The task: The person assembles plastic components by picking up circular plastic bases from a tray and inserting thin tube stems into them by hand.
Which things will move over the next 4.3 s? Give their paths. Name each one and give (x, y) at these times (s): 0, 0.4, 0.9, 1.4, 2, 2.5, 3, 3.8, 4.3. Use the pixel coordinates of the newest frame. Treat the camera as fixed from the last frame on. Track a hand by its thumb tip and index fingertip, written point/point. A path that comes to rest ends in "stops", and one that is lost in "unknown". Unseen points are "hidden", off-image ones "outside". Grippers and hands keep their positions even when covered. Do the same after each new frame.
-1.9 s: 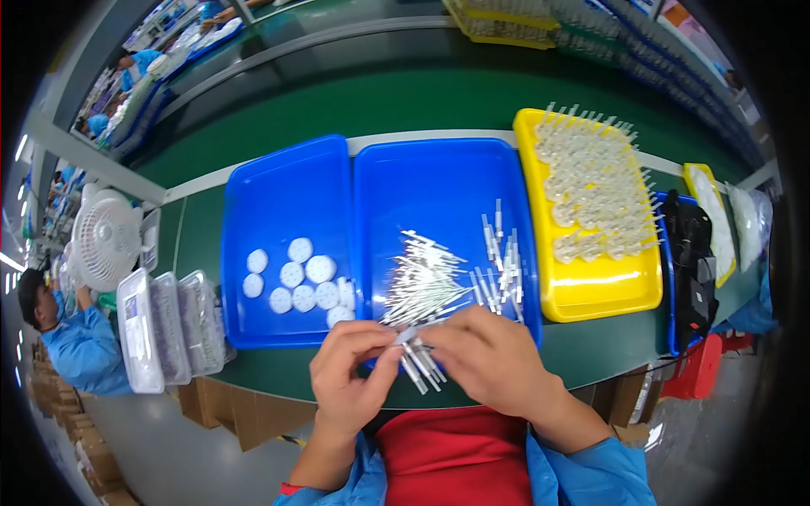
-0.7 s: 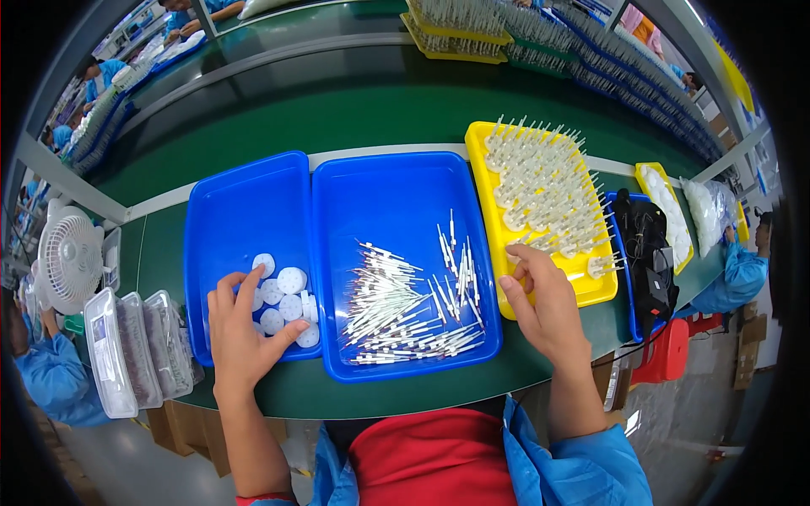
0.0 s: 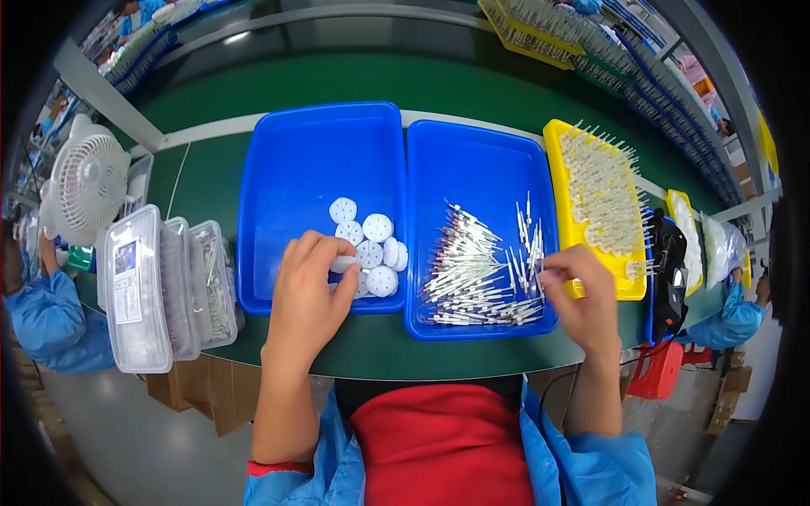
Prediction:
white round plastic base: (344, 263) (414, 279) (439, 305) (438, 310) (444, 313) (447, 314) (453, 309) (433, 284) (432, 289)
thin white tube stem: hidden hidden (457, 319) (452, 320) (459, 325) (461, 327) (456, 326) (440, 319) (433, 323)
left hand: (351, 266)/(347, 251) (401, 297)/(406, 280) (421, 316)/(424, 293) (419, 318)/(420, 297) (435, 327)/(428, 310) (437, 329)/(432, 314) (436, 328)/(443, 305) (414, 300)/(409, 285) (409, 301)/(409, 276)
right hand: (540, 280)/(546, 264) (461, 315)/(468, 304) (450, 327)/(458, 315) (450, 330)/(453, 320) (454, 335)/(462, 327) (452, 333)/(463, 326) (452, 336)/(459, 323) (469, 313)/(471, 298) (477, 308)/(483, 297)

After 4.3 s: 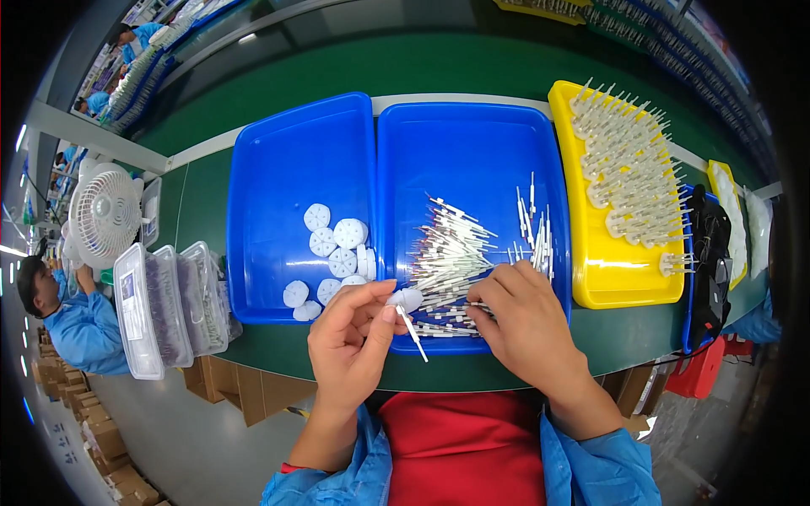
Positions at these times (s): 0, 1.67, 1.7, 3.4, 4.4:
white round plastic base: (405, 300) (426, 317) (426, 317) (403, 296) (424, 304)
thin white tube stem: (414, 334) (441, 358) (442, 358) (417, 339) (440, 343)
thin white tube stem: (481, 306) (441, 329) (442, 329) (426, 331) (441, 337)
left hand: (388, 310)/(387, 283) (421, 328)/(415, 309) (421, 329)/(414, 310) (389, 312)/(385, 294) (411, 322)/(412, 298)
right hand: (474, 313)/(480, 301) (441, 343)/(452, 335) (441, 344)/(452, 336) (463, 322)/(470, 309) (452, 336)/(462, 327)

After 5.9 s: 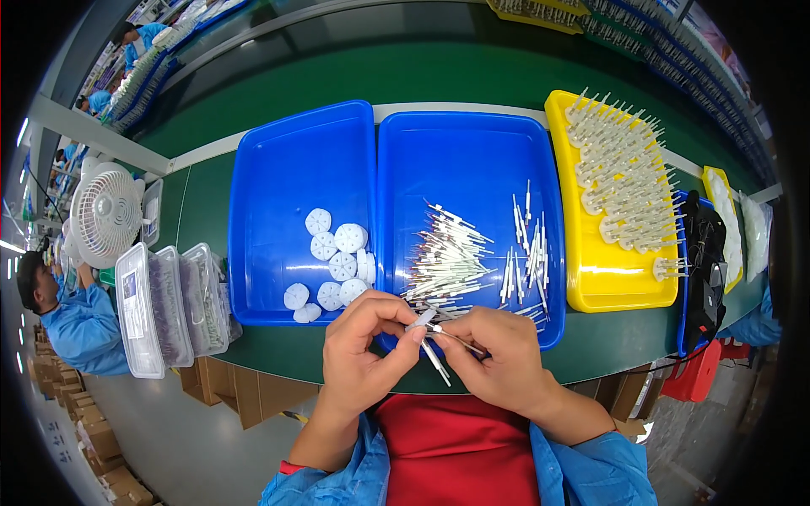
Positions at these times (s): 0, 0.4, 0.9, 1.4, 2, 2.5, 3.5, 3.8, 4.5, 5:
white round plastic base: (423, 320) (426, 316) (426, 316) (424, 319) (395, 299) (412, 302) (422, 318) (423, 317) (431, 313) (428, 318)
thin white tube stem: (435, 362) (440, 356) hidden hidden (389, 343) (419, 345) hidden hidden hidden hidden
thin white tube stem: (438, 357) (443, 353) hidden hidden (396, 339) (425, 342) hidden hidden hidden hidden
thin white tube stem: (459, 340) (460, 339) (442, 336) (440, 336) (400, 335) (430, 338) hidden hidden hidden hidden
thin white tube stem: hidden hidden hidden hidden (451, 312) (449, 323) (453, 337) (446, 332) stops
left hand: (421, 330)/(411, 314) (423, 331)/(413, 316) (423, 338)/(425, 316) (425, 335)/(423, 314) (379, 307)/(379, 286) (395, 316)/(397, 292) (420, 329)/(408, 317) (417, 326)/(410, 316) (428, 330)/(419, 316) (429, 338)/(429, 313)
right hand: (438, 342)/(447, 338) (438, 339)/(446, 331) (440, 346)/(443, 330) (436, 348)/(441, 332) (453, 324)/(456, 311) (448, 333)/(447, 315) (438, 340)/(447, 336) (440, 341)/(450, 335) (441, 340)/(447, 330) (443, 343)/(444, 325)

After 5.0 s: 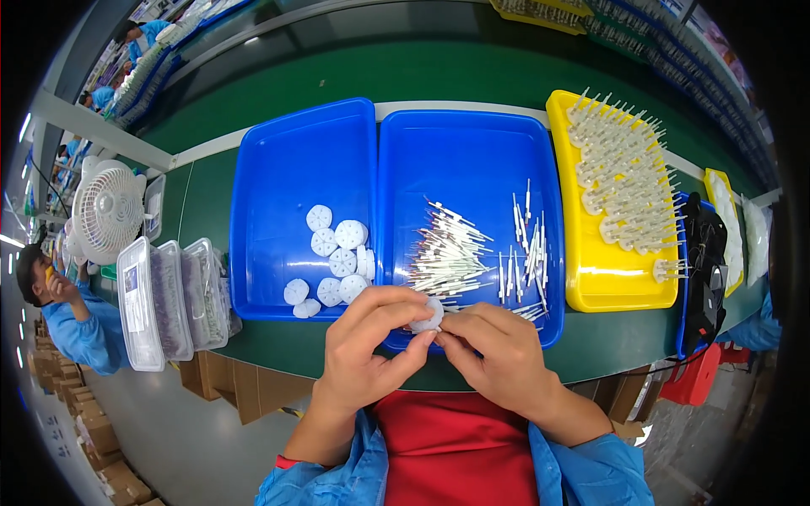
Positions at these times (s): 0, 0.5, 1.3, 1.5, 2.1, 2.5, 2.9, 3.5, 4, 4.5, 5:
white round plastic base: (427, 315) (428, 313) (398, 291) (414, 298) (419, 302) (418, 302) (422, 306) (425, 311) (428, 309) (427, 310) (423, 313)
thin white tube stem: (442, 331) (441, 330) (420, 326) (435, 337) hidden hidden hidden hidden hidden hidden hidden
thin white tube stem: hidden hidden hidden hidden (453, 314) (446, 319) (446, 318) (444, 324) (445, 322) (440, 328) (438, 330)
left hand: (428, 335)/(427, 310) (425, 329)/(420, 309) (383, 300)/(382, 274) (397, 307)/(402, 284) (408, 317)/(408, 295) (408, 320)/(409, 297) (412, 321)/(413, 300) (418, 321)/(413, 309) (425, 325)/(415, 315) (423, 330)/(413, 318) (422, 334)/(433, 309)
right hand: (442, 340)/(443, 322) (439, 339)/(442, 322) (460, 313)/(462, 305) (452, 322)/(457, 312) (462, 323)/(461, 313) (449, 331)/(453, 322) (448, 330)/(455, 319) (442, 336)/(452, 325) (448, 325)/(456, 321) (440, 337)/(445, 323) (442, 340)/(443, 327)

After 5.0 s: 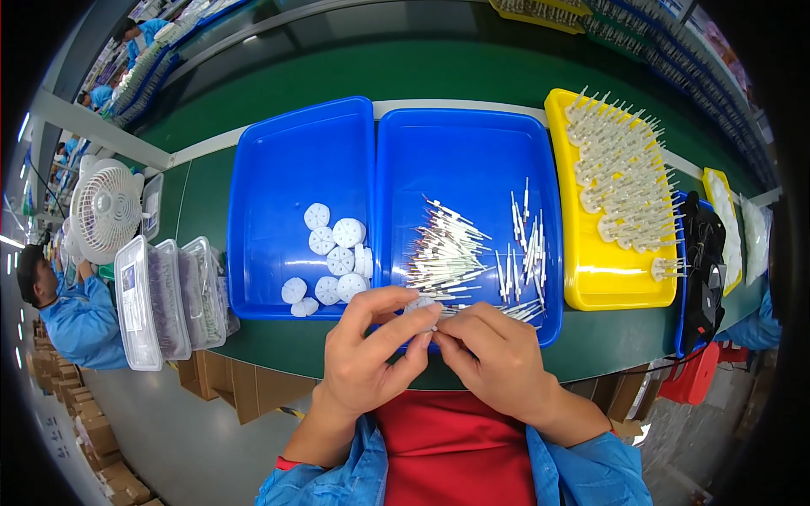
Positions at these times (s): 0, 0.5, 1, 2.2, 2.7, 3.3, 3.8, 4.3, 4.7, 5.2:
white round plastic base: (421, 312) (421, 310) (592, 237) (592, 229) stops
white round plastic base: (352, 286) (352, 286) (352, 286) (383, 285) (383, 292) (403, 304) (414, 300) (417, 299) (422, 309) (426, 313)
thin white tube stem: hidden hidden hidden hidden hidden (430, 307) (442, 312) (438, 318) stops
left hand: (421, 334)/(432, 308) (416, 327)/(408, 312) (350, 287)/(325, 255) (373, 297)/(370, 275) (375, 298)/(370, 275) (393, 308)/(390, 282) (403, 312)/(402, 291) (410, 318)/(405, 296) (417, 324)/(411, 305) (422, 325)/(415, 312)
right hand: (440, 339)/(441, 326) (450, 333)/(451, 316) (581, 261)/(598, 231) (456, 313)/(456, 303) (459, 313)/(459, 302) (437, 319)/(444, 306) (444, 321)/(449, 312) (436, 329)/(441, 317) (435, 338)/(444, 331) (435, 334)/(445, 327)

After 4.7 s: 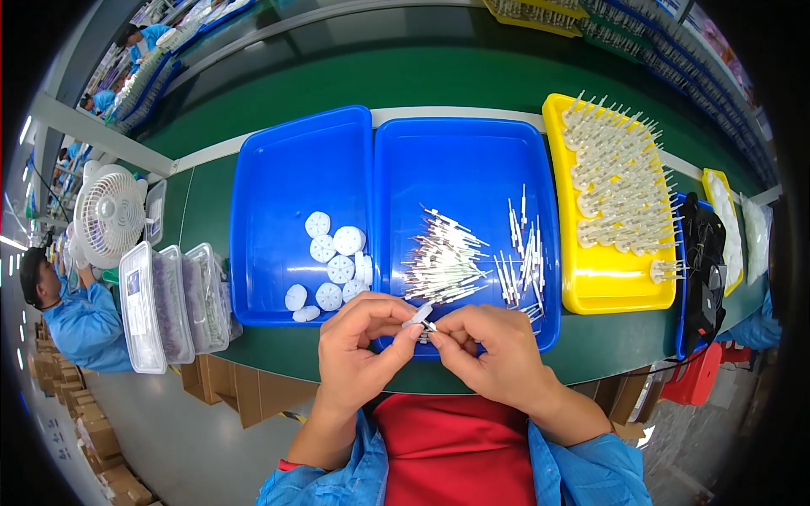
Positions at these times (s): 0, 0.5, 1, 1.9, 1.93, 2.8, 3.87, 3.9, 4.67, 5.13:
white round plastic base: (419, 314) (424, 318) (424, 315) (410, 297) (410, 298) (415, 305) (423, 314) (423, 314) (418, 311) (404, 302)
thin white tube stem: (437, 329) (436, 328) (437, 329) (413, 331) (414, 331) (432, 338) (436, 354) (436, 357) (428, 341) (423, 332)
thin white tube stem: hidden hidden hidden (436, 313) (437, 315) (447, 320) (441, 329) (441, 329) (437, 330) (429, 327)
left hand: (415, 329)/(409, 310) (420, 330)/(413, 317) (422, 331)/(423, 307) (394, 310)/(389, 281) (394, 309)/(389, 280) (407, 323)/(409, 299) (418, 326)/(412, 309) (418, 326)/(411, 310) (416, 329)/(409, 304) (403, 320)/(398, 302)
right hand: (432, 342)/(442, 336) (433, 339)/(442, 331) (433, 340)/(439, 326) (458, 330)/(460, 317) (457, 332)/(459, 317) (450, 332)/(445, 307) (438, 339)/(444, 335) (437, 340)/(444, 337) (432, 340)/(434, 324) (448, 322)/(447, 304)

